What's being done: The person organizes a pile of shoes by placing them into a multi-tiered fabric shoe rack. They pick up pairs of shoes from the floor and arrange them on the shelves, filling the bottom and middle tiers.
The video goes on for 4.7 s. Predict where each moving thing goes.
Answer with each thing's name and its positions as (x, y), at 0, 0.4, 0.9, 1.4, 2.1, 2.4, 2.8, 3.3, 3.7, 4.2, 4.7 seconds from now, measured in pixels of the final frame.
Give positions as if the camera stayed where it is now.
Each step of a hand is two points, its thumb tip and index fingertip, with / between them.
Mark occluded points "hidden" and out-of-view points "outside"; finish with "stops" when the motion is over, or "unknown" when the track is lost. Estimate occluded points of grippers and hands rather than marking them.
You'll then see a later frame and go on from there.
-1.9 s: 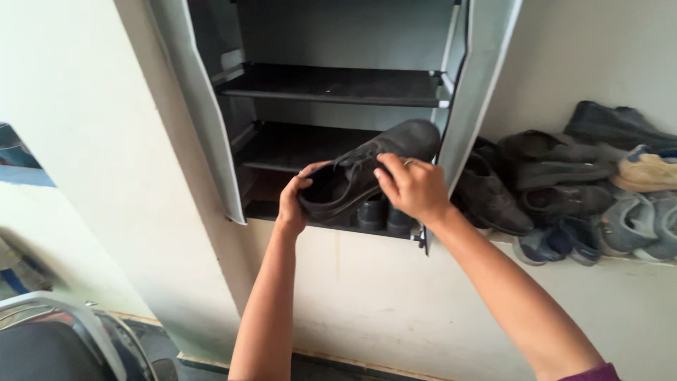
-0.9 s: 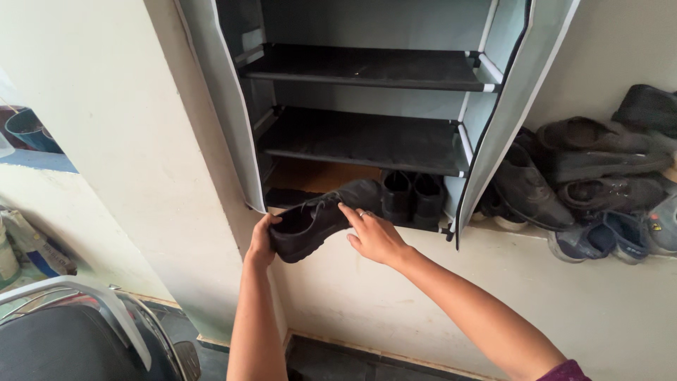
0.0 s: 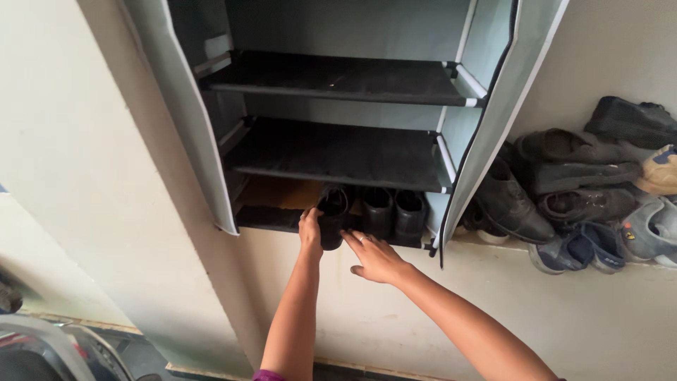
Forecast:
left hand: (317, 212)/(319, 208) (322, 206)/(325, 207) (323, 202)/(313, 195) (361, 199)/(364, 195) (566, 167)/(577, 166) (581, 157)/(589, 151) (579, 150)/(580, 136) (581, 138)/(577, 116) (596, 130)/(583, 102) (599, 132)/(589, 100) (600, 131)/(596, 103)
right hand: (355, 271)/(345, 229) (372, 272)/(360, 236) (384, 257)/(372, 230) (448, 227)/(441, 223) (612, 190)/(609, 185) (669, 181)/(669, 177) outside (627, 157)/(654, 132) (634, 155)/(652, 133) (628, 159)/(645, 138) (627, 159)/(650, 136)

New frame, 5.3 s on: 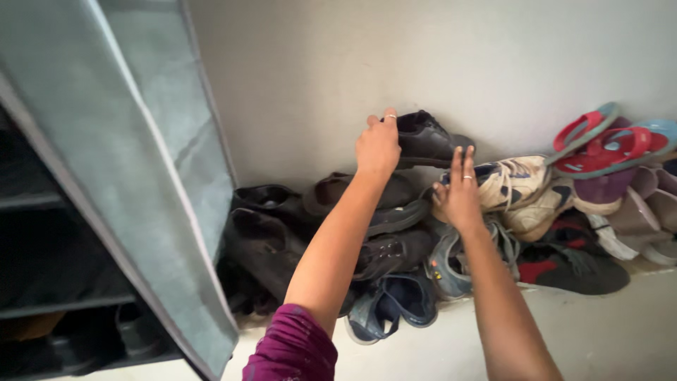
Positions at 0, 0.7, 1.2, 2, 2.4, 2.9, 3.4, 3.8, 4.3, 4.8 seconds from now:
black lace-up shoe: (425, 141) (394, 149) (326, 185) outside outside outside outside outside outside (32, 340)
left hand: (395, 145)/(388, 115) (359, 173)/(339, 143) (279, 251)/(252, 210) outside outside outside outside outside outside (53, 355)/(44, 330)
right hand: (434, 186)/(461, 148) (428, 169)/(439, 152) (382, 185)/(406, 172) (75, 257)/(140, 184) outside/(41, 217) outside outside (33, 364)/(54, 348) (134, 343)/(149, 303) (165, 333)/(166, 299)

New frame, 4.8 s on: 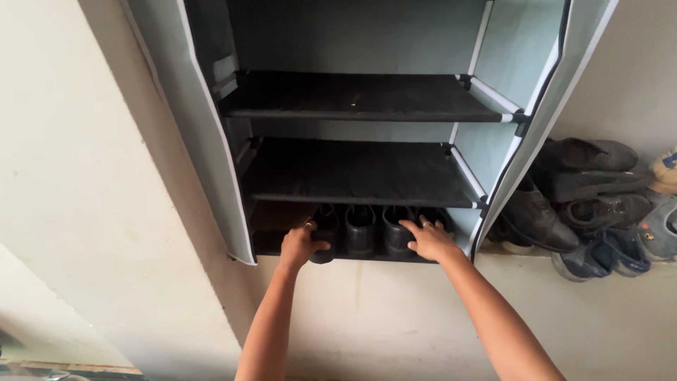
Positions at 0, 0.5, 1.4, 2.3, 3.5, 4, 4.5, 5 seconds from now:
black lace-up shoe: (360, 229) (360, 229) (357, 222) hidden (313, 230) (310, 227) (310, 225) (318, 223)
black lace-up shoe: (325, 232) (321, 227) (315, 224) (289, 238) (354, 260) (343, 236) (351, 226) (352, 230)
left hand: (328, 247)/(316, 229) (326, 239)/(317, 219) (370, 252)/(359, 221) (342, 227)/(346, 218) (316, 250)/(306, 226) (312, 250)/(302, 227) (313, 253)/(304, 231) (321, 248)/(312, 224)
right hand: (409, 245)/(402, 220) (409, 250)/(401, 221) (308, 239)/(312, 215) (303, 251)/(301, 232) (359, 277)/(358, 257) (344, 251)/(345, 244) (353, 236)/(353, 229) (353, 247)/(349, 219)

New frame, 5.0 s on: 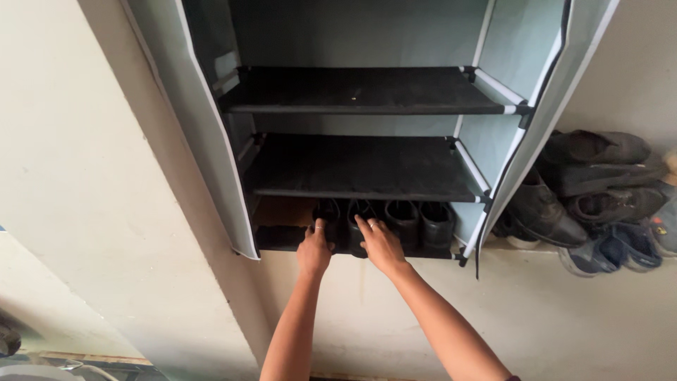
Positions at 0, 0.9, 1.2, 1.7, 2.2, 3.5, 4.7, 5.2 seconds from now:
large dusty black leather shoe: (543, 211) (543, 211) (543, 211) (543, 211) (536, 202) (519, 213) (557, 214) (627, 198)
left hand: (330, 245)/(321, 221) (404, 204)/(406, 188) (469, 190)/(480, 175) (558, 198)/(574, 186) (522, 187)/(527, 175) (506, 212)/(502, 207) (563, 200)/(560, 198) (634, 203)/(646, 180)
right hand: (362, 244)/(358, 216) (443, 199)/(436, 179) (497, 187)/(493, 170) (610, 178)/(610, 161) (564, 219)/(572, 195) (528, 245)/(548, 206) (553, 255)/(578, 218) (613, 227)/(658, 198)

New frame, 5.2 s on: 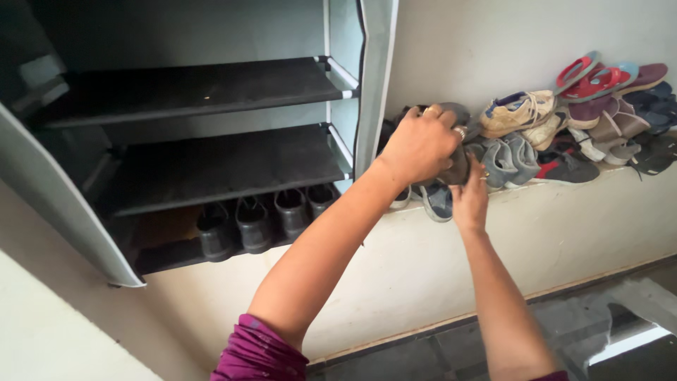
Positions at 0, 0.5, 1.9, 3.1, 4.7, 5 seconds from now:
large dusty black leather shoe: (450, 157) (393, 146) (297, 161) (312, 135) hidden hidden
left hand: (443, 161)/(448, 142) (419, 130)/(409, 82) (300, 177)/(265, 144) (327, 167)/(307, 143) outside (209, 13)/outside
right hand: (449, 181)/(472, 152) (423, 146)/(443, 125) (321, 178)/(321, 132) (328, 170)/(330, 139) unknown

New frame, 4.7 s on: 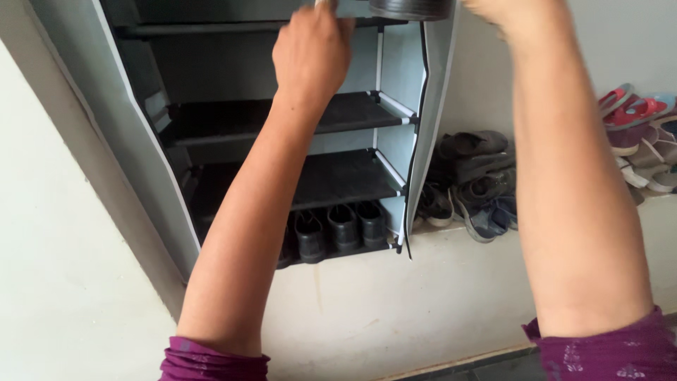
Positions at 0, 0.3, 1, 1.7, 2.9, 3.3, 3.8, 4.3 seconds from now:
large dusty black leather shoe: hidden hidden outside (394, 0) (393, 9) hidden hidden hidden
left hand: (349, 21)/(328, 5) (320, 56)/outside (308, 65)/(306, 16) (306, 64)/(306, 18) (337, 77)/(342, 48) (406, 104)/(410, 83) (473, 115)/(482, 97) (483, 130)/(487, 122)

